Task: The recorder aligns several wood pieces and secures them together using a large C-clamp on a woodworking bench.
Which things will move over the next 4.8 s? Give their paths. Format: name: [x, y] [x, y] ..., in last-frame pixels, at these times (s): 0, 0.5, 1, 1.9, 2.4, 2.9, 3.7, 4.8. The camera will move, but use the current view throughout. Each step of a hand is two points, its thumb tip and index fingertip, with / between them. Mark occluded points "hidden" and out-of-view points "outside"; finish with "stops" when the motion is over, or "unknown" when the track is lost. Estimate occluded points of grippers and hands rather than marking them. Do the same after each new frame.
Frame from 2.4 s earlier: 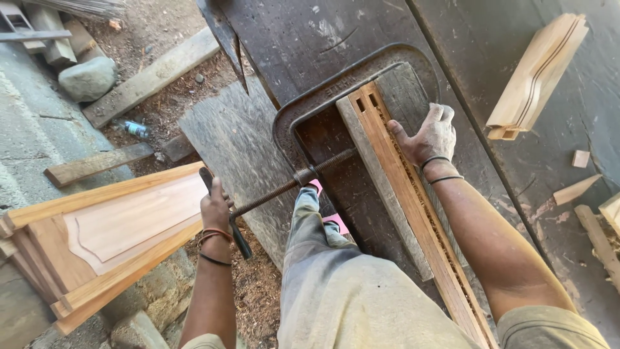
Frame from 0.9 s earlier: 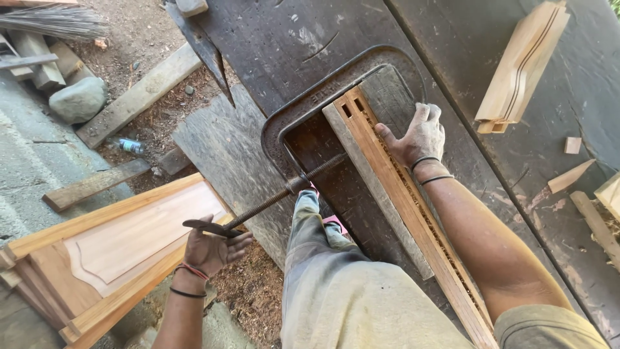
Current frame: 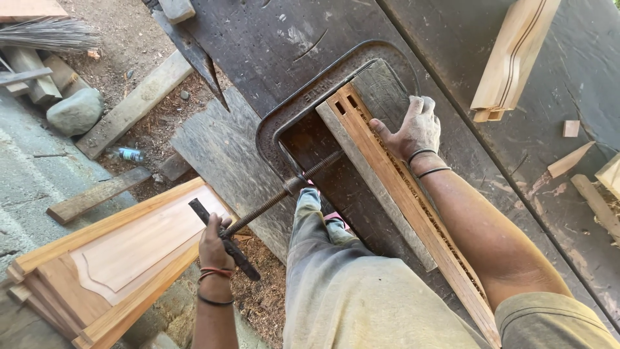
left hand: [211, 217]/[224, 218] [191, 233]/[213, 228] [197, 225]/[224, 233] [214, 235]/[233, 242] [213, 231]/[227, 239] [203, 234]/[225, 237] [203, 228]/[225, 227] [206, 221]/[229, 236]
right hand: [370, 123]/[415, 97] [370, 125]/[414, 98] [368, 123]/[414, 97] [373, 125]/[419, 100] [374, 161]/[419, 95] [401, 206]/[455, 168] [412, 261]/[473, 212] [380, 105]/[423, 69]

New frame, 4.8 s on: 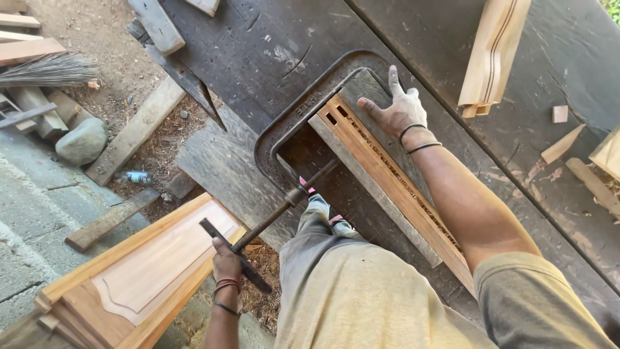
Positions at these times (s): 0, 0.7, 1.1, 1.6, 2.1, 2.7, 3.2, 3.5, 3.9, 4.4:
left hand: [214, 237]/[237, 248] [236, 244]/[238, 240] [237, 251]/[231, 239] [228, 252]/[236, 251] [248, 247]/[245, 241] [239, 250]/[246, 254] stops
right hand: [358, 105]/[396, 65] [358, 103]/[398, 64] [359, 105]/[397, 65] [358, 105]/[397, 63] [358, 105]/[394, 61] [371, 103]/[393, 56] [361, 117]/[394, 56] [358, 126]/[393, 55] [361, 126]/[394, 54] [361, 134]/[393, 55]

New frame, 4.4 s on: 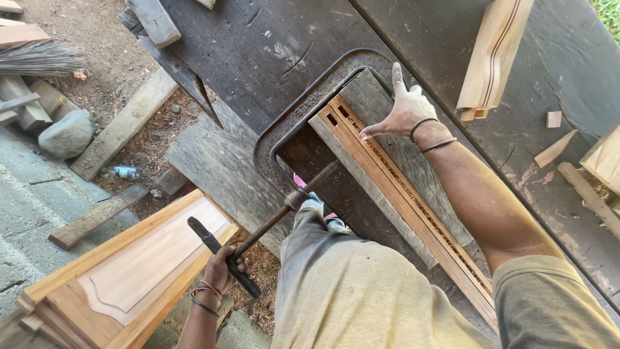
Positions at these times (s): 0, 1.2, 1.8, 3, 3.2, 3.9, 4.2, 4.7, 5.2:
left hand: [231, 246]/[235, 254] [221, 243]/[237, 243] [201, 230]/[226, 236] [248, 245]/[201, 232] [229, 237]/[214, 235] [187, 238]/[204, 249] [210, 225]/[230, 251] [238, 240]/[231, 256] [236, 240]/[207, 238]

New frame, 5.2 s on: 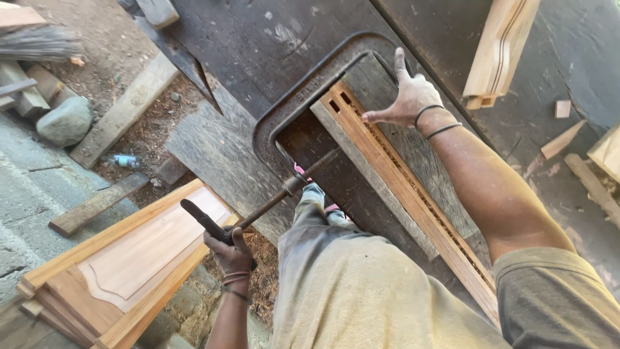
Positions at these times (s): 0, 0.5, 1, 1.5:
left hand: [239, 228]/[210, 225] [182, 238]/[205, 231] [197, 218]/[220, 227] [222, 210]/[232, 246]

